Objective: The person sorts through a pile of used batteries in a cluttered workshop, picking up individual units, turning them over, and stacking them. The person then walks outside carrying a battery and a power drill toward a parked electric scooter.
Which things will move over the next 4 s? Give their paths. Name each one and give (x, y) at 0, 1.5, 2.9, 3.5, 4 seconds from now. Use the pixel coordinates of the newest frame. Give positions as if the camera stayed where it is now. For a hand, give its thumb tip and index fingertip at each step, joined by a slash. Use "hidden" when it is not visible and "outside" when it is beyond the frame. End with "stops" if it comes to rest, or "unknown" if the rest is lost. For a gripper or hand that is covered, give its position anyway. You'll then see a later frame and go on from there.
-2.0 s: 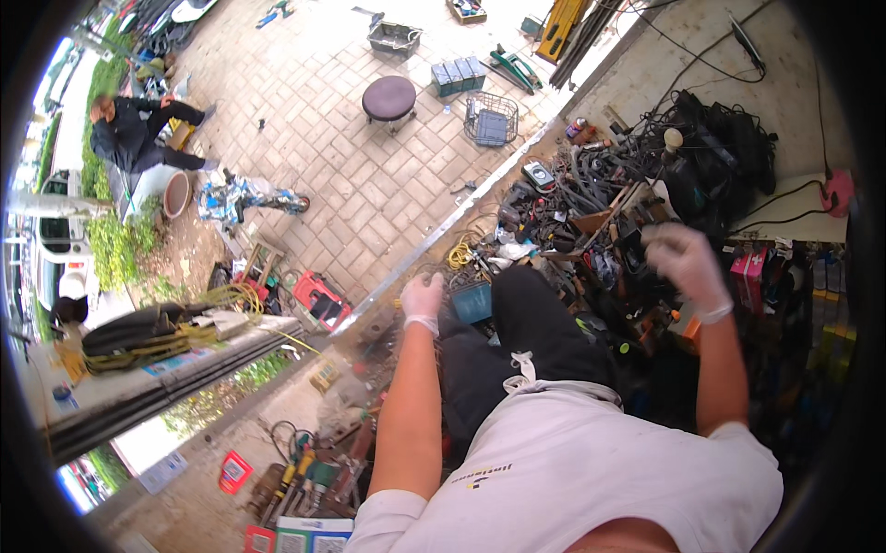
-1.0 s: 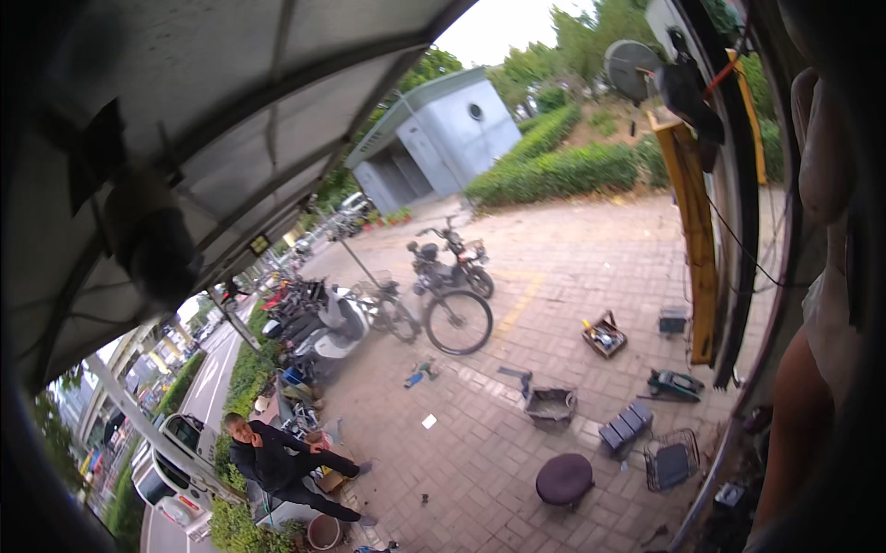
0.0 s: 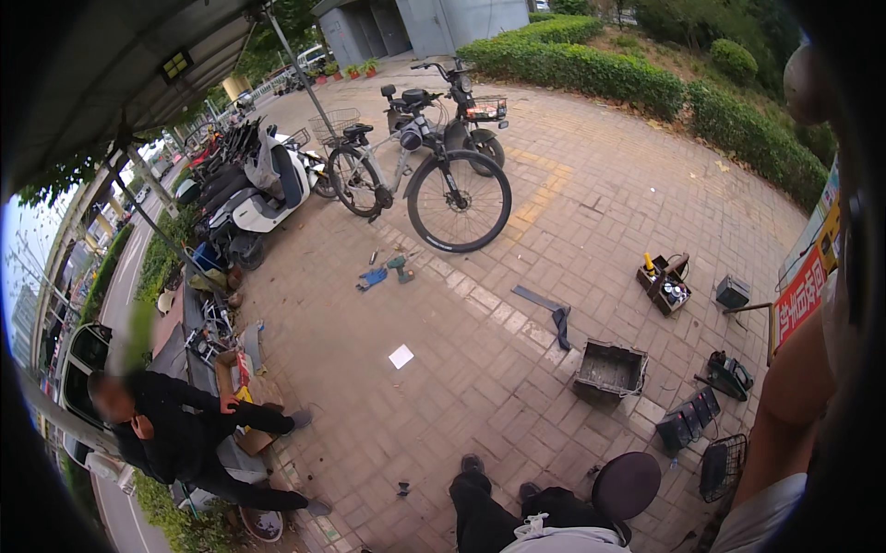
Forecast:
teal cordless power drill: (400, 267) (400, 267) (402, 266) (516, 199) (554, 265)
left hand: (430, 536)/(423, 540) (466, 309)/(460, 318) (334, 290)/(332, 303) (376, 218)/(372, 226) (454, 150)/(449, 155)
right hand: (690, 519)/(748, 373) (597, 453)/(595, 459) (419, 274)/(424, 276) (520, 224)/(531, 230) (553, 271)/(562, 284)

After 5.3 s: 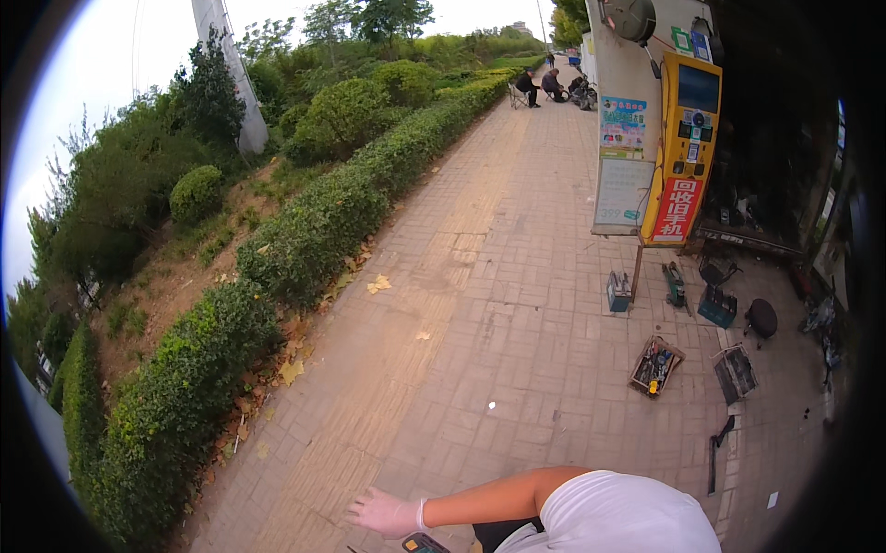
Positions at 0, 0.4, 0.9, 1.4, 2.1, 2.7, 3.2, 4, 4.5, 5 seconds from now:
teal cordless power drill: (421, 545) (292, 515) (192, 483) (130, 471) hidden hidden hidden hidden hidden hidden
left hand: outside (295, 548)/(306, 543) (203, 507)/(218, 508) outside unknown
right hand: (378, 529)/(360, 524) (329, 549)/(317, 543) (242, 506)/(235, 494) (167, 496)/(170, 493) unknown

